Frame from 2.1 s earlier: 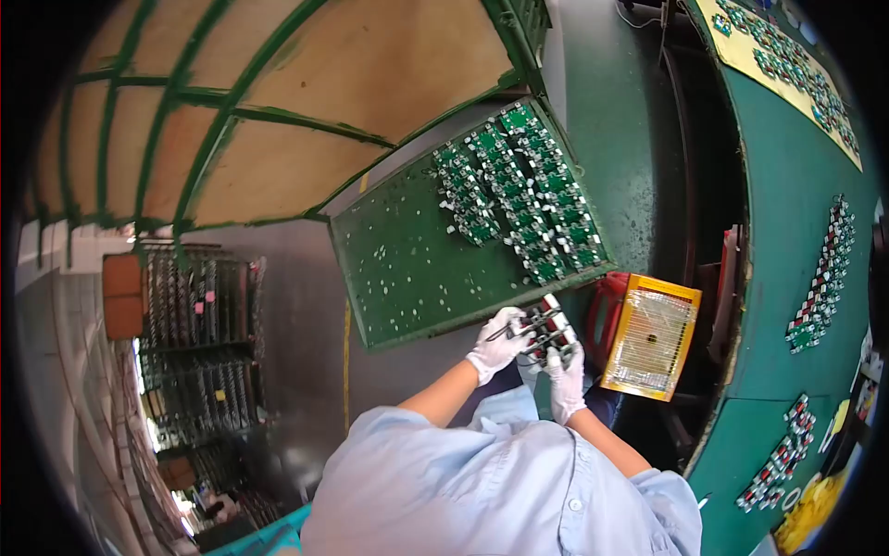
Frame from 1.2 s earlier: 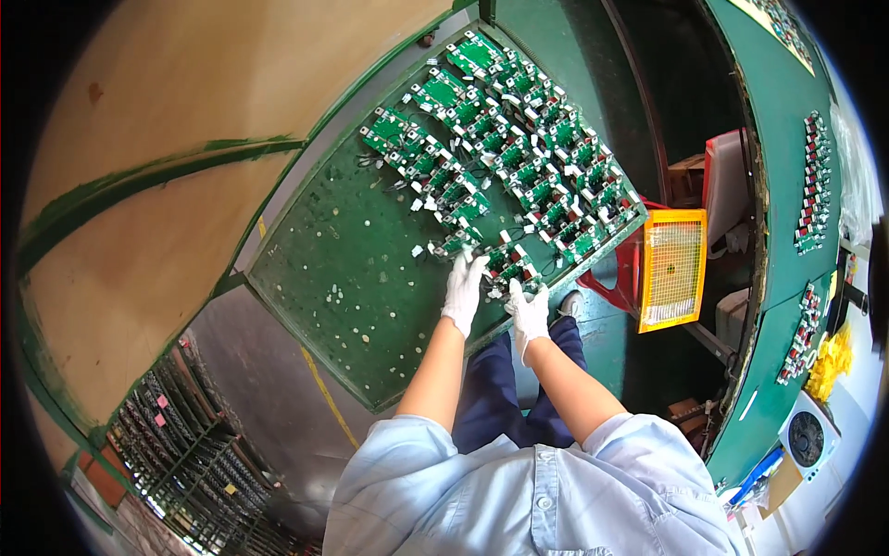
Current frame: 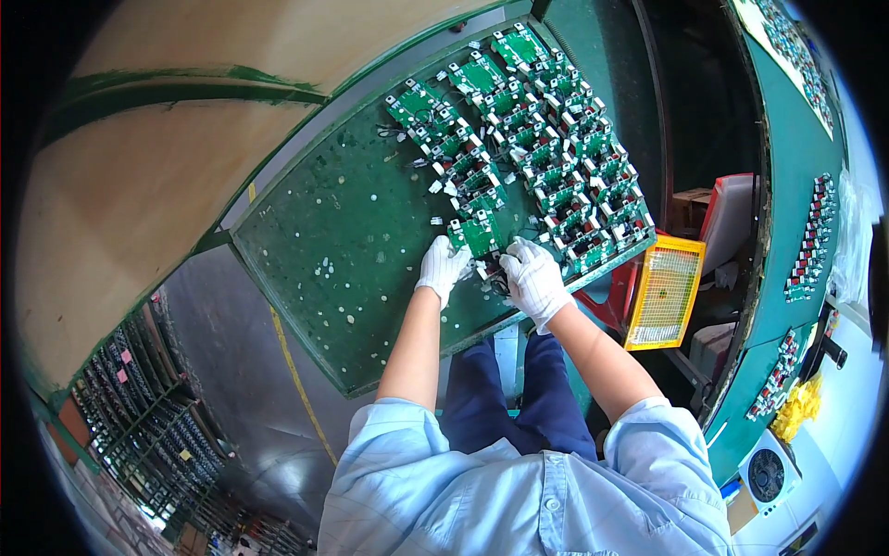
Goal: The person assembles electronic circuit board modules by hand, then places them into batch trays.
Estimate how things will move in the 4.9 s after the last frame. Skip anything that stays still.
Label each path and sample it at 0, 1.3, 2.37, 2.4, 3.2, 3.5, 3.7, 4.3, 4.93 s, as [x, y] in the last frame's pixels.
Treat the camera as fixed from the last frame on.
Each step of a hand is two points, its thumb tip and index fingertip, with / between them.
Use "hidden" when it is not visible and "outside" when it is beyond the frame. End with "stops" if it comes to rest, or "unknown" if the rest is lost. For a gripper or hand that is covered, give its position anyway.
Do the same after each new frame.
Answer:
bunch of green circuit boards: [492, 250] [503, 254] [507, 253] [505, 253] [504, 255] [504, 255] [504, 252] [505, 253] [516, 248]
left hand: [466, 248]/[452, 248] [485, 241]/[481, 239] [480, 248]/[474, 248] [479, 248]/[472, 248] [481, 251]/[471, 245] [481, 242]/[476, 245] [492, 245]/[490, 246] [481, 241]/[486, 233] [524, 284]/[492, 245]
right hand: [512, 272]/[503, 259] [513, 269]/[507, 251] [521, 262]/[510, 246] [520, 262]/[510, 246] [520, 265]/[511, 247] [518, 264]/[510, 246] [518, 264]/[511, 247] [518, 264]/[509, 246] [530, 237]/[517, 218]

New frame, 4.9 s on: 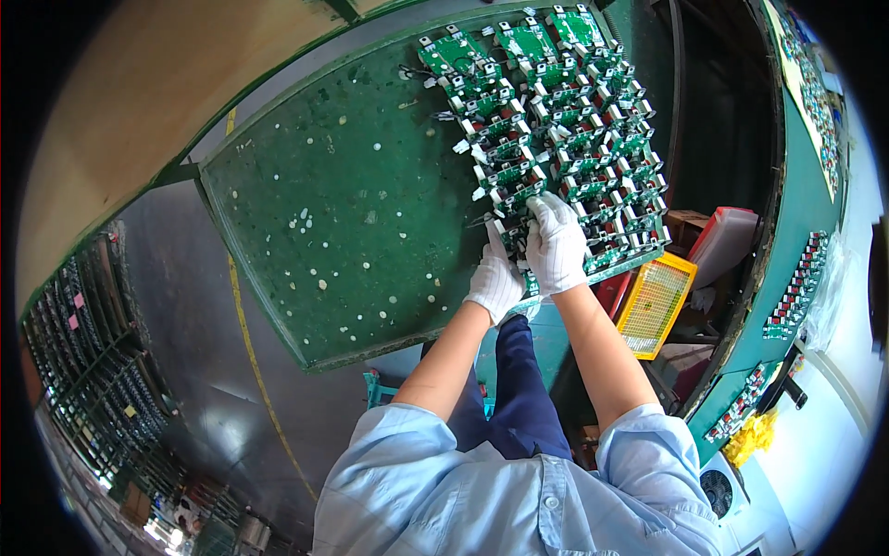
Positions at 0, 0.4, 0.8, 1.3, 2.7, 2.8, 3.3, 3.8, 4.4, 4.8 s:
bunch of green circuit boards: [518, 234] [525, 244] [534, 246] [544, 243] [545, 252] [545, 254] [548, 255] [550, 254] [553, 263] [553, 263]
left hand: [515, 273]/[487, 225] [487, 258]/[474, 219] [486, 246]/[478, 233] [487, 235]/[487, 225] [514, 274]/[501, 256] [514, 277]/[502, 262] [517, 282]/[504, 269] [516, 285]/[492, 254] [491, 301]/[472, 272] [390, 342]/[383, 339]
right hand: [541, 225]/[532, 202] [544, 294]/[562, 273] [530, 290]/[580, 273] [510, 289]/[559, 256] [528, 270]/[545, 246] [529, 270]/[551, 244] [529, 276]/[546, 243] [537, 278]/[554, 253] [540, 342]/[539, 330] [551, 363]/[552, 360]

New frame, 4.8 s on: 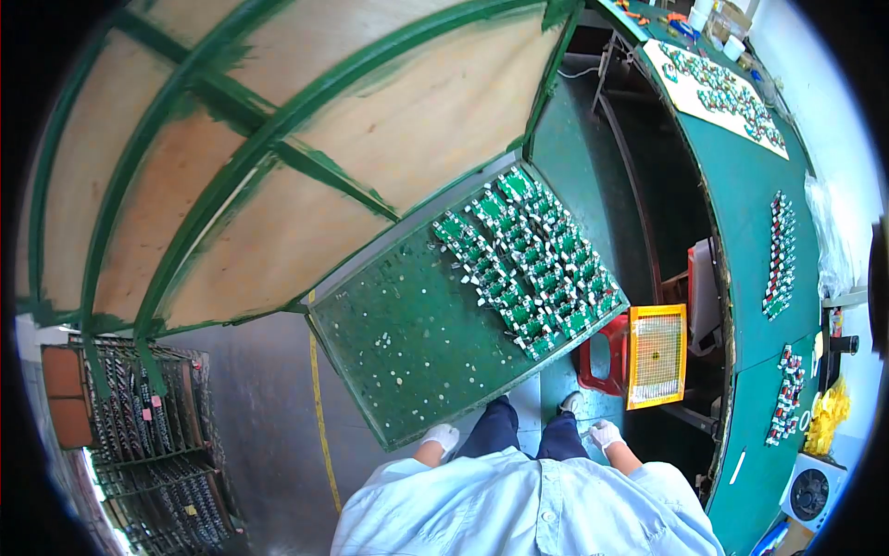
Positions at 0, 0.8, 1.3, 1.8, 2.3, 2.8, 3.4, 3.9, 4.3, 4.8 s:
bunch of green circuit boards: [778, 291] [778, 291] [778, 291] [778, 291] [778, 291] [778, 294] [781, 297] [774, 295] [772, 294] [776, 308]
left hand: [453, 428]/[449, 430] [488, 383]/[482, 379] [549, 368]/[532, 375] [656, 319]/[637, 290] [733, 254]/[718, 241] [771, 238]/[767, 227] [762, 295]/[772, 271] [766, 264]/[764, 256] [765, 260]/[761, 251] [757, 272]/[757, 270]
right hand: [587, 427]/[590, 428] [633, 435]/[635, 432] [623, 479]/[627, 476] [659, 431]/[659, 428] [736, 321]/[761, 334] [741, 300]/[767, 312] [741, 304]/[766, 313] [743, 302]/[767, 313] [743, 299]/[768, 311] [744, 321]/[771, 328]

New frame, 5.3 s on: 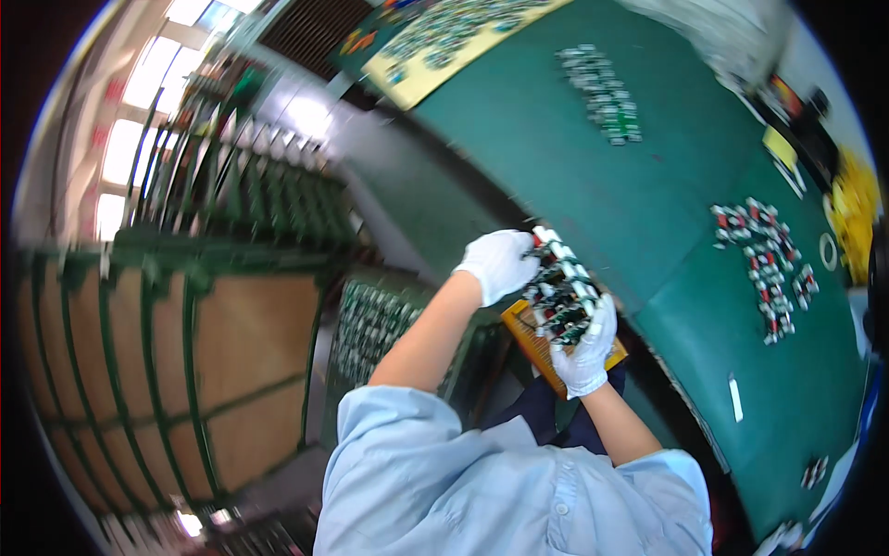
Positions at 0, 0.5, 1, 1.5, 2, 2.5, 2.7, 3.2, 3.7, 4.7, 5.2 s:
bunch of green circuit boards: [561, 289] [438, 437] [394, 463] [349, 402] [362, 386] stops
left hand: [530, 260]/[522, 255] [425, 420]/[418, 418] [388, 453]/[383, 455] [342, 394]/[340, 397] [351, 377]/[357, 373] [350, 368]/[347, 374] [346, 365]/[340, 366] [357, 377]/[359, 377] [334, 367]/[339, 362] [340, 369]/[337, 361] [361, 399]/[363, 394]
right hand: [557, 329]/[600, 303] [476, 449]/[473, 428] [429, 475]/[417, 456] [374, 422]/[365, 399] [386, 405]/[383, 382] [389, 407]/[382, 383] [387, 406]/[383, 382] stops

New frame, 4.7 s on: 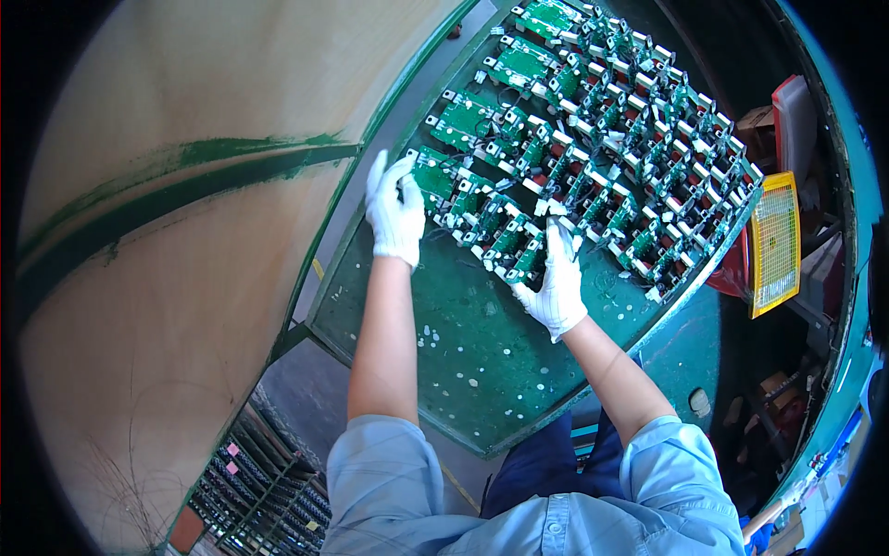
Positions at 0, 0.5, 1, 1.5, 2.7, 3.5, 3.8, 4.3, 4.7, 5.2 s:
left hand: [415, 179]/[411, 159] [490, 259]/[463, 246] [483, 244]/[501, 249] [491, 253]/[487, 229] [620, 360]/[606, 358] [772, 194]/[760, 191] [824, 135]/[811, 128] unknown
right hand: [516, 279]/[548, 221] [513, 283]/[548, 228] [514, 282]/[551, 228] [512, 275]/[556, 224] [726, 400]/[737, 376] [806, 287]/[810, 270] [846, 194]/[858, 196] unknown

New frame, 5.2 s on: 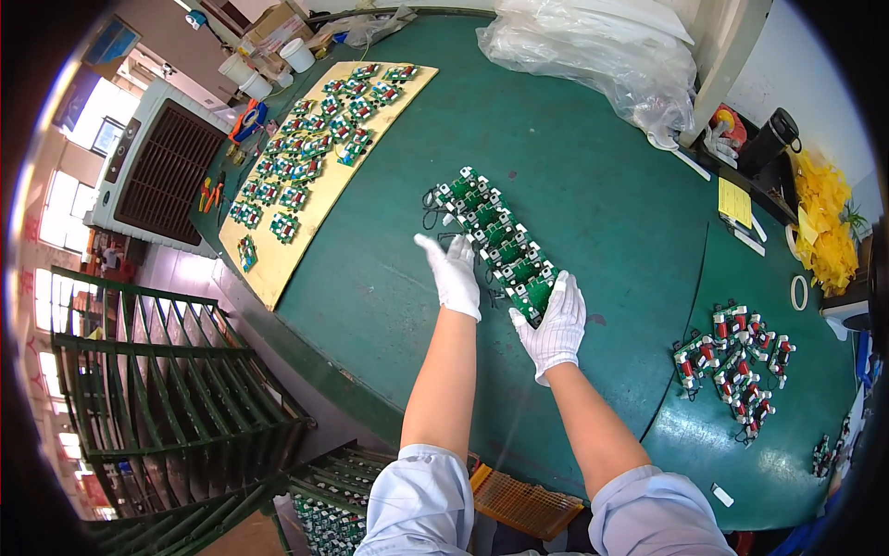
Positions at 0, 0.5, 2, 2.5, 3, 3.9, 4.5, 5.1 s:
bunch of green circuit boards: [510, 256] [510, 257] [526, 274] [540, 354] [452, 526] outside outside outside
left hand: [413, 236]/[439, 233] [443, 224]/[458, 214] [476, 230]/[482, 223] [490, 324]/[500, 313] [416, 488]/[424, 474] outside outside outside

